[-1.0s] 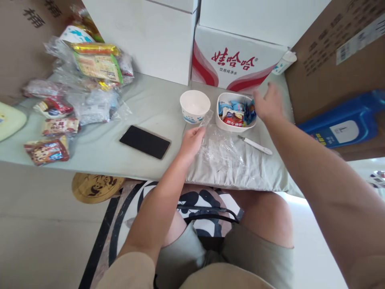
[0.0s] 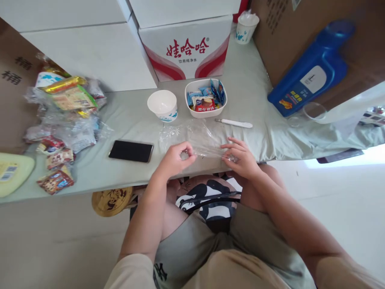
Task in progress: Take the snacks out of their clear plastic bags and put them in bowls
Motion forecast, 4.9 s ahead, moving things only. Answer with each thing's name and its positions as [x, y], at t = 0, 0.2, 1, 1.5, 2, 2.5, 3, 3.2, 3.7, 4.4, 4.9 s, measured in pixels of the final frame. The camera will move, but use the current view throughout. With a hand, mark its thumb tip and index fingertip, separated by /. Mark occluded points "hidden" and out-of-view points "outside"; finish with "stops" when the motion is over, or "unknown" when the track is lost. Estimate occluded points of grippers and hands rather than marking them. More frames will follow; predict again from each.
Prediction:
empty clear plastic bag: [200, 140] [209, 146] [206, 148] [210, 148] [217, 146] [226, 144] [209, 156] [206, 152] [201, 136] [202, 137] [207, 132]
left hand: [195, 156]/[191, 157] [193, 156]/[189, 155] [185, 146]/[173, 148] [184, 144]/[179, 135] [193, 136]/[188, 127] [204, 138]/[201, 122] [203, 147]/[201, 131] [186, 135]/[189, 121] [197, 130]/[199, 128] [197, 134]/[189, 123] [202, 135]/[198, 134]
right hand: [225, 158]/[226, 159] [235, 156]/[242, 159] [231, 153]/[232, 158] [242, 145]/[242, 149] [243, 149]/[244, 149] [247, 152]/[254, 140] [219, 162]/[223, 136] [204, 152]/[204, 153] [205, 135]/[201, 131] [212, 137]/[217, 121] [214, 132]/[212, 130]

